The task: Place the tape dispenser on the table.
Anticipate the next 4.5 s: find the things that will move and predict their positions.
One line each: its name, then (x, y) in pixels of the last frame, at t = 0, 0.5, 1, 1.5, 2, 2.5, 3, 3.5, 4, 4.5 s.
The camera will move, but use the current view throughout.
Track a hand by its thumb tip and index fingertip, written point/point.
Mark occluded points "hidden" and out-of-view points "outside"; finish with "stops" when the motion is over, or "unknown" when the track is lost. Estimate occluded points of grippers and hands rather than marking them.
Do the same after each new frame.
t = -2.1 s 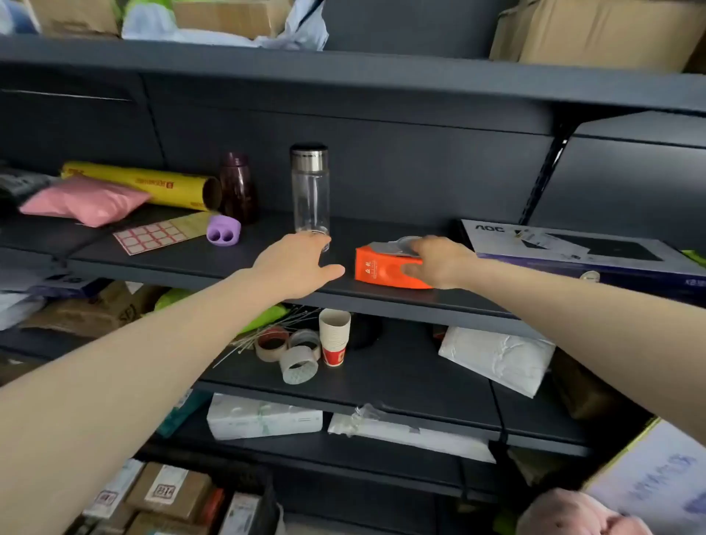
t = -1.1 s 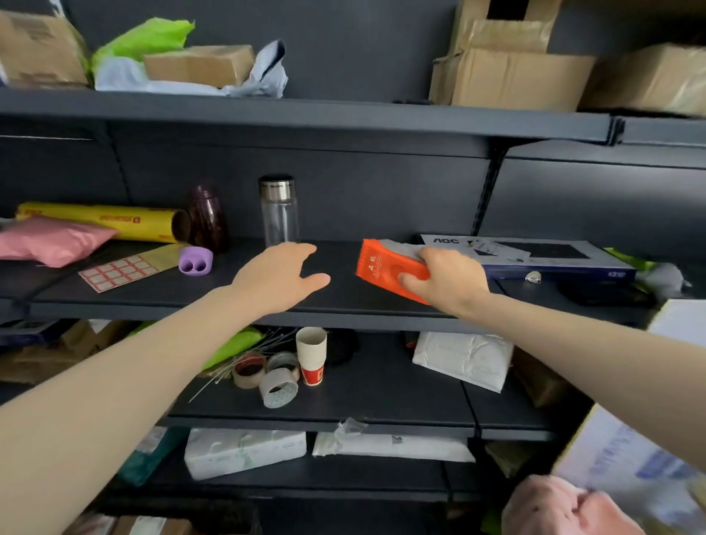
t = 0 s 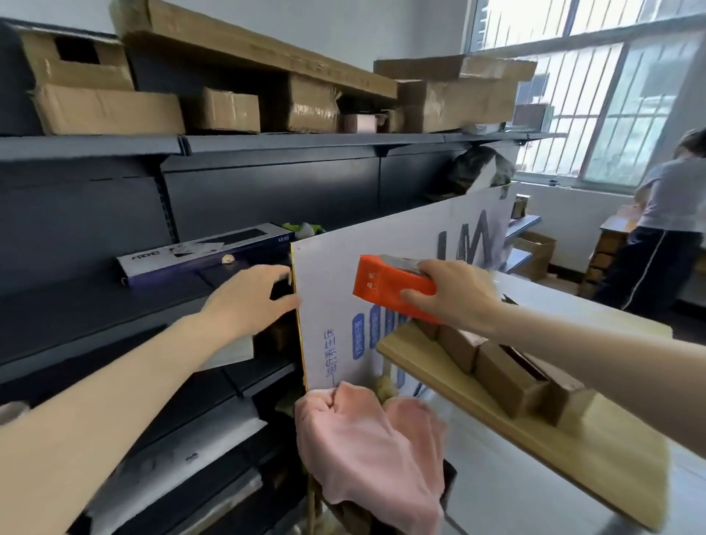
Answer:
orange tape dispenser: (397, 287) (593, 321) (602, 298) (587, 280) (647, 282) outside outside outside outside (670, 255)
left hand: (301, 292)/(292, 264) (486, 318)/(464, 281) (515, 293)/(497, 261) (508, 279)/(496, 250) (577, 270)/(564, 244) outside/(703, 250) outside/(696, 256) (699, 243)/(678, 225) (671, 238)/(648, 225) (638, 263)/(613, 253)
right hand: (395, 287)/(410, 270) (603, 322)/(611, 316) (611, 297)/(621, 291) (590, 280)/(604, 268) (650, 281)/(662, 275) outside outside outside outside (674, 254)/(678, 255)

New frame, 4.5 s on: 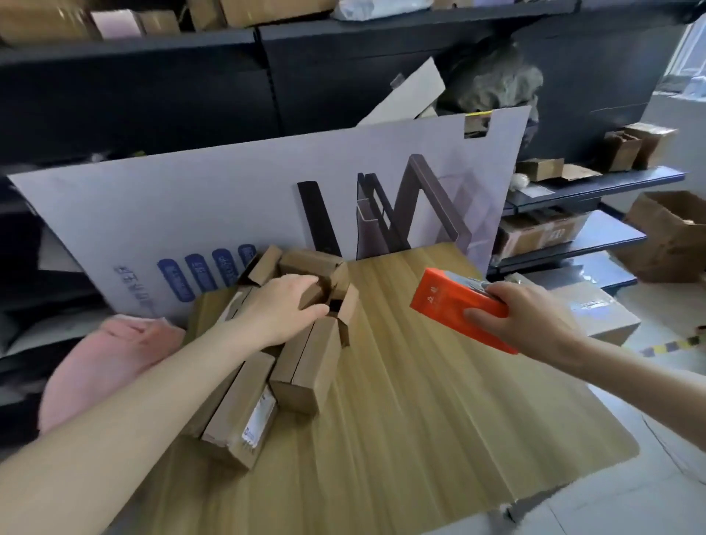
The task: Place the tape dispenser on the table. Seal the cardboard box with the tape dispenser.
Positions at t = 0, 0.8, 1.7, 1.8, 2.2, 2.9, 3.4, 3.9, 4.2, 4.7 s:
orange tape dispenser: (461, 308) (398, 278) (374, 299) (381, 305) (421, 307) (446, 304) (437, 304) (422, 304) (415, 305) (456, 317)
small plain cardboard box: (306, 365) (306, 365) (306, 347) (310, 348) (392, 371) (408, 367) stops
left hand: (328, 300)/(319, 268) (323, 329)/(303, 318) (331, 346)/(286, 333) (333, 349)/(292, 333) (419, 385)/(390, 345) (400, 281)/(414, 290) (402, 277)/(409, 291) (386, 298)/(387, 297) (374, 309)/(376, 301) (338, 340)/(336, 342)
right hand: (466, 308)/(489, 315) (404, 277)/(414, 278) (380, 298)/(389, 297) (387, 304)/(397, 304) (427, 305)/(440, 313) (456, 301)/(460, 312) (449, 301)/(450, 311) (432, 298)/(439, 310) (419, 301)/(433, 305) (452, 315)/(463, 317)

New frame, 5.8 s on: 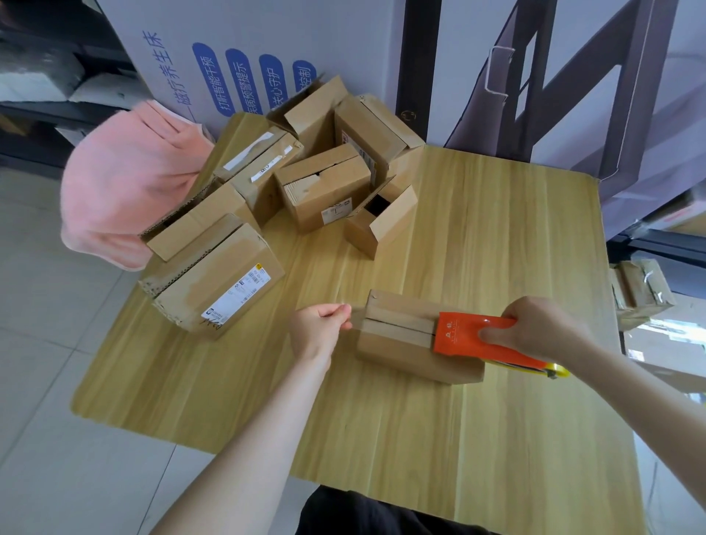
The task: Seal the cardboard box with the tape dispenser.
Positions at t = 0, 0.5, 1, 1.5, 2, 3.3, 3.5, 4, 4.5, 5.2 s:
orange tape dispenser: (493, 341) (491, 340) (492, 341) (494, 345) (555, 356) (526, 352) (525, 351) (501, 369) (541, 315) (567, 316)
small plain cardboard box: (419, 338) (419, 338) (424, 336) (422, 337) (427, 337) (427, 337) (426, 337) (426, 335) (409, 342) (401, 347)
left hand: (349, 307)/(348, 306) (356, 311)/(354, 314) (372, 317)/(365, 310) (435, 303)/(433, 304) (435, 303)/(428, 308) (467, 327)/(436, 308) (466, 327)/(435, 309) (462, 326)/(430, 302) (424, 297)/(409, 271) (523, 269)/(521, 268)
right hand: (479, 329)/(503, 335) (479, 329)/(502, 336) (482, 333)/(505, 342) (487, 337)/(509, 347) (551, 349)/(566, 359) (514, 329)/(528, 329) (516, 329)/(531, 330) (498, 354)/(511, 362) (564, 314)/(553, 331) (599, 325)/(588, 339)

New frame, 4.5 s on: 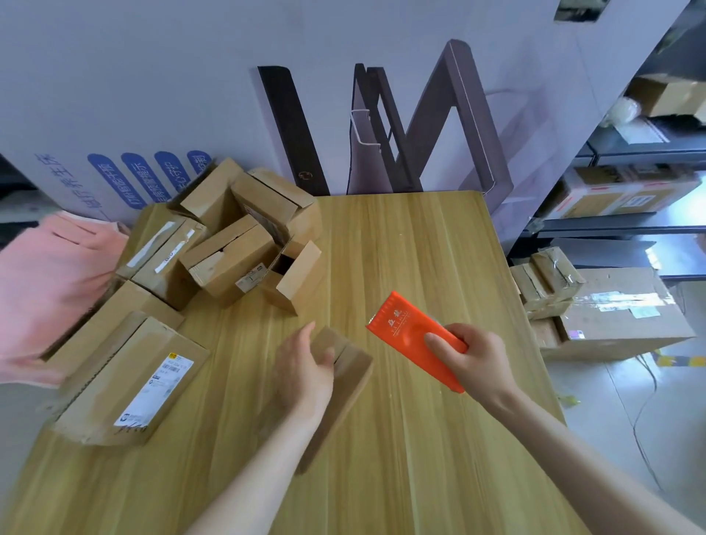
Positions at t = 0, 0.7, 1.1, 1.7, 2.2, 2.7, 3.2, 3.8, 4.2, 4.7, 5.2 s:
orange tape dispenser: (417, 340) (413, 343) (407, 345) (389, 351) (402, 350) (436, 381) (420, 385) (407, 374) (402, 355) (426, 349) (393, 362)
small plain cardboard box: (320, 395) (312, 403) (312, 403) (312, 403) (312, 403) (312, 403) (312, 403) (324, 398) (336, 399) (359, 402) (367, 400)
left hand: (327, 346)/(311, 324) (364, 312)/(370, 308) (354, 312)/(364, 315) (345, 312)/(346, 316) (305, 301)/(310, 296) (320, 318)/(321, 323) (323, 323)/(322, 329) (324, 332)/(314, 358) (321, 333)/(316, 336) (320, 347)/(327, 355) (329, 355)/(326, 339)
right hand: (429, 337)/(435, 351) (431, 347)/(441, 357) (421, 348)/(430, 363) (406, 355)/(426, 369) (410, 348)/(424, 359) (440, 373)/(453, 385) (422, 376)/(437, 390) (410, 367)/(429, 374) (406, 341)/(427, 357) (431, 338)/(448, 361) (405, 350)/(398, 379)

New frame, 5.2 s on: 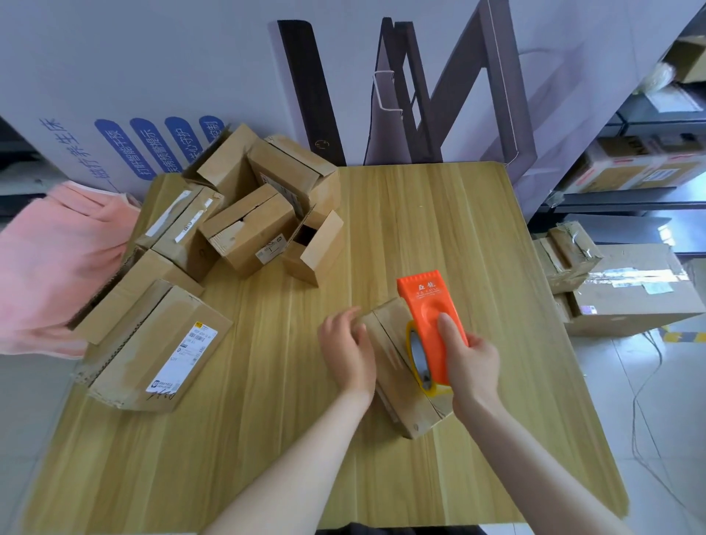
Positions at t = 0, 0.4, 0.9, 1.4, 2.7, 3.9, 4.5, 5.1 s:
orange tape dispenser: (431, 329) (445, 327) (444, 328) (441, 328) (500, 312) (415, 318) (473, 389) (482, 411)
small plain cardboard box: (402, 367) (411, 373) (403, 372) (402, 369) (415, 371) (350, 371) stops
left hand: (359, 324)/(356, 308) (392, 307)/(388, 307) (392, 303)/(402, 292) (364, 314)/(364, 310) (430, 330)/(437, 309) (370, 274)/(368, 274) (349, 278)/(358, 282) (366, 292)/(365, 294)
right hand: (444, 316)/(437, 345) (461, 309)/(449, 337) (458, 312)/(449, 340) (454, 311)/(444, 340) (518, 303)/(505, 332) (428, 320)/(431, 329) (482, 389)/(492, 406) (489, 403)/(499, 429)

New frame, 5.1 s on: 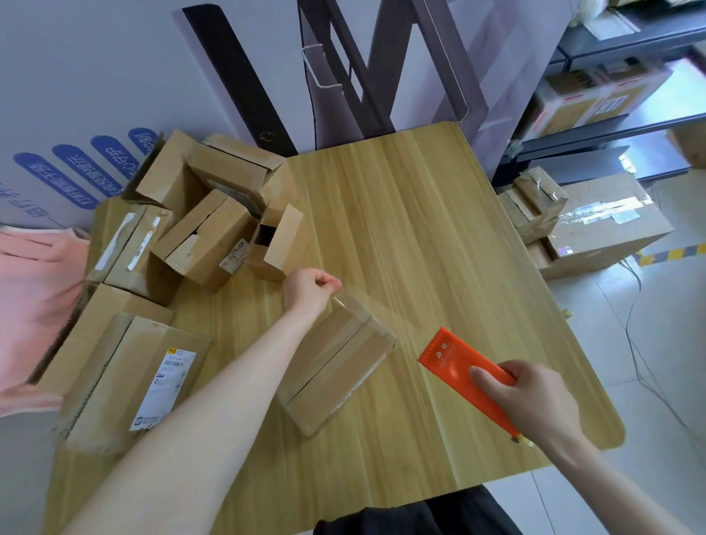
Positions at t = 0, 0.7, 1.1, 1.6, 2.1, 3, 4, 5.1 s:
orange tape dispenser: (469, 377) (434, 356) (417, 322) (414, 318) (421, 317) (410, 315) (422, 313) (414, 314)
small plain cardboard box: (335, 364) (345, 365) (352, 369) (363, 369) (381, 370) (385, 370) (383, 373) (377, 369)
left hand: (337, 281)/(336, 284) (329, 291)/(334, 312) (336, 306)/(334, 335) (330, 312)/(337, 334) (325, 329)/(338, 331) (332, 327)/(341, 308) (372, 313)/(390, 279) (327, 316)/(334, 311)
right hand: (475, 368)/(488, 391) (440, 343)/(463, 367) (424, 309)/(446, 324) (416, 307)/(433, 321) (436, 296)/(433, 335) (421, 294)/(419, 325) (436, 294)/(427, 325) (426, 290)/(422, 323)

